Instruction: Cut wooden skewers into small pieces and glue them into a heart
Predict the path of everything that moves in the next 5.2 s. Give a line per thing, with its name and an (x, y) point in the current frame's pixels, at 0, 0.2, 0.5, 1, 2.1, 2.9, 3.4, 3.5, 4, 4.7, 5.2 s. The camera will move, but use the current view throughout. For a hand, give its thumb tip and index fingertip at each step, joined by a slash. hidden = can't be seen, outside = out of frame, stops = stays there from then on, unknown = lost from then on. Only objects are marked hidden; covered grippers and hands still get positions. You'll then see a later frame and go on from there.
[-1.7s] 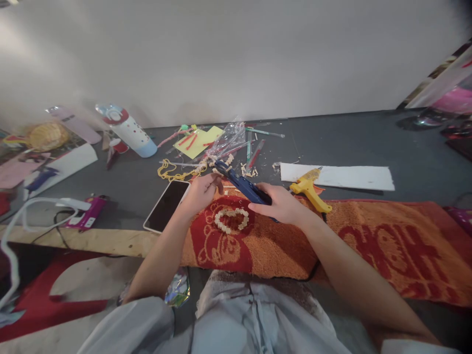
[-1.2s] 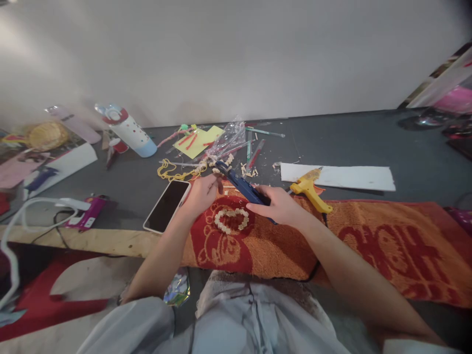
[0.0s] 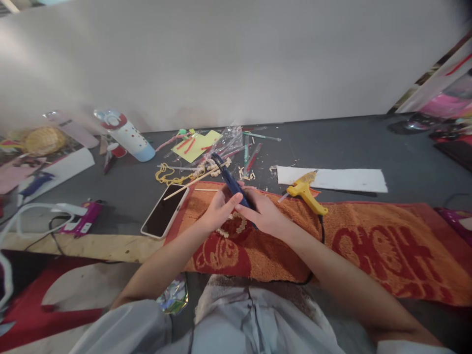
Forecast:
blue cutting pliers: (232, 183) (231, 183) (230, 182) (237, 180) (252, 178) (291, 154) (306, 149) (306, 148) (302, 149) (297, 152) (295, 151)
wooden skewer: (191, 183) (192, 183) (144, 202) (144, 202) hidden (241, 165) (274, 162) (275, 163) (265, 160) (272, 164) (271, 163)
left hand: (240, 194)/(242, 186) (240, 193)/(242, 186) (241, 191)/(243, 185) (239, 185)/(241, 183) (150, 192)/(149, 193) (235, 167)/(236, 167) (269, 171)/(268, 167) (269, 172)/(267, 168) (263, 167)/(262, 168) (265, 167)/(265, 166) (264, 169)/(264, 163)
right hand: (234, 205)/(233, 198) (234, 206)/(234, 198) (236, 201)/(235, 195) (240, 197)/(244, 202) (250, 189)/(259, 199) (289, 160)/(282, 171) (304, 151)/(294, 164) (303, 151)/(293, 164) (300, 153)/(291, 166) (294, 157)/(288, 171) (291, 157)/(287, 170)

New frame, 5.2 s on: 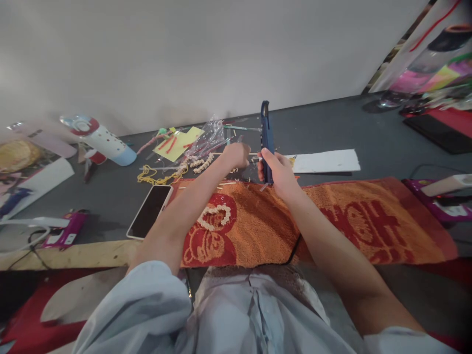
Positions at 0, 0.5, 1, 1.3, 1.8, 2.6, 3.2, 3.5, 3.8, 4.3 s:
blue cutting pliers: (266, 141) (257, 148) (254, 150) (252, 150) (251, 151) (249, 151) stops
wooden skewer: (248, 154) (202, 183) (198, 189) (200, 189) (200, 188) (201, 189) (201, 190) (201, 189) (191, 178) (185, 217)
left hand: (246, 161)/(245, 156) (200, 189)/(194, 193) (200, 198)/(201, 197) (203, 197)/(205, 196) (203, 197)/(207, 194) (205, 196)/(207, 196) (206, 195)/(207, 197) (205, 195)/(206, 197) (198, 180)/(197, 180) (198, 197)/(192, 205)
right hand: (261, 147)/(262, 160) (252, 155)/(256, 166) (250, 157)/(255, 168) (247, 159)/(253, 168) (245, 161)/(253, 169) (243, 162)/(255, 172) stops

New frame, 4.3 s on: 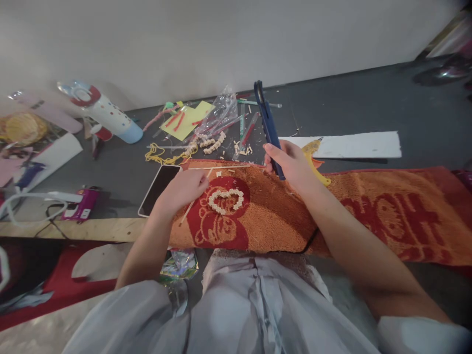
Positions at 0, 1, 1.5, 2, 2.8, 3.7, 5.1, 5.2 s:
blue cutting pliers: (269, 129) (270, 130) (269, 129) (267, 131) (245, 157) (233, 167) stops
wooden skewer: (195, 199) (205, 209) (206, 208) (205, 208) (193, 158) (174, 178) stops
left hand: (208, 179)/(202, 187) (212, 182)/(203, 184) (213, 182)/(206, 184) (214, 180)/(209, 183) (202, 145)/(199, 147) (209, 158)/(206, 160) (209, 159)/(209, 163) (209, 159)/(209, 163)
right hand: (262, 143)/(274, 158) (263, 143)/(273, 158) (262, 144)/(272, 156) (261, 144)/(272, 157) (245, 171)/(248, 169) (236, 187)/(238, 172) (237, 184)/(235, 177) (237, 184)/(235, 177)

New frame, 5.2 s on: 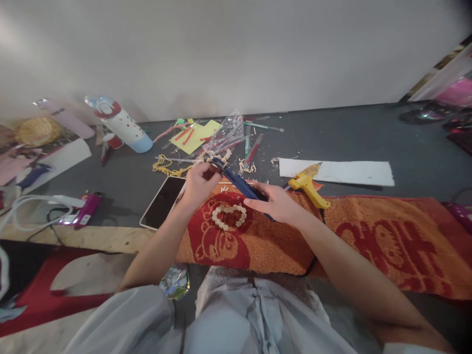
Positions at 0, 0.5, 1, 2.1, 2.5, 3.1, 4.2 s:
blue cutting pliers: (240, 184) (242, 184) (243, 184) (255, 174) stops
wooden skewer: (183, 190) (184, 189) (199, 173) hidden hidden (205, 213) (205, 216)
left hand: (218, 175)/(217, 178) (220, 174)/(219, 179) (224, 170)/(219, 177) (219, 191)/(217, 195) (218, 192)/(218, 196) (222, 191)/(219, 196) (222, 193)/(219, 198)
right hand: (243, 200)/(241, 193) (244, 199)/(241, 191) (245, 202)/(240, 189) (253, 189)/(258, 184) stops

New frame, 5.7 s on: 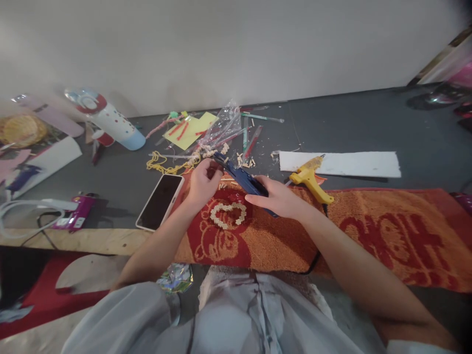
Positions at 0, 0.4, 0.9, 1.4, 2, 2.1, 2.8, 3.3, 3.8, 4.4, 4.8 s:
blue cutting pliers: (243, 180) (244, 179) (244, 179) (245, 177) (246, 177) (246, 178) (251, 170) (255, 162) (246, 167) (240, 172) (239, 173)
wooden skewer: (206, 170) (207, 169) (206, 169) (207, 168) (206, 166) (206, 166) (215, 160) (212, 144) (202, 162) (203, 164) (202, 166)
left hand: (219, 170)/(220, 170) (220, 171)/(222, 172) (220, 170)/(222, 172) (219, 168)/(218, 175) (224, 166)/(225, 179) (224, 166)/(224, 178) (220, 166)/(221, 162) (255, 171)/(255, 179) (260, 179)/(254, 168) (257, 184)/(251, 173) (255, 185)/(251, 175)
right hand: (245, 197)/(247, 184) (245, 197)/(248, 186) (245, 197)/(248, 185) (245, 191)/(247, 186) (249, 194)/(249, 185) (249, 194)/(249, 185) (249, 182)/(254, 185) (251, 180)/(250, 181) (245, 189)/(243, 177) (242, 195)/(239, 180) (241, 195)/(238, 181)

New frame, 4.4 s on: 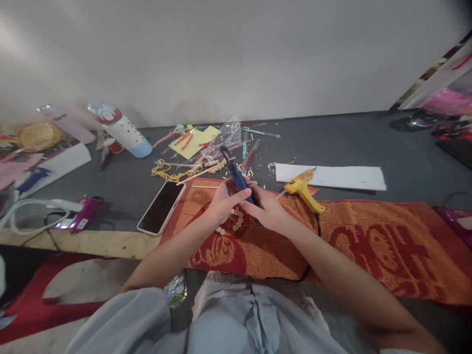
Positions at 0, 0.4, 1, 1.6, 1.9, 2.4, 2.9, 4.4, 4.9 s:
blue cutting pliers: (239, 180) (237, 180) (236, 180) (248, 175) (242, 182) stops
wooden skewer: (205, 171) (204, 173) (204, 174) (215, 167) (199, 178) (195, 181) (194, 181) (197, 175) (197, 174)
left hand: (253, 190)/(248, 181) (252, 191)/(249, 183) (251, 190)/(247, 183) (234, 175)/(231, 166) (221, 168)/(223, 165) (218, 172)/(219, 173) (214, 176)/(218, 175) (213, 177)/(219, 176) (211, 179)/(217, 179)
right hand: (239, 201)/(238, 188) (239, 200)/(236, 188) (239, 201)/(237, 191) (245, 190)/(247, 189) (242, 198)/(243, 192) (240, 204)/(238, 199) (242, 204)/(244, 192) (242, 202)/(241, 196) (243, 202)/(242, 198)

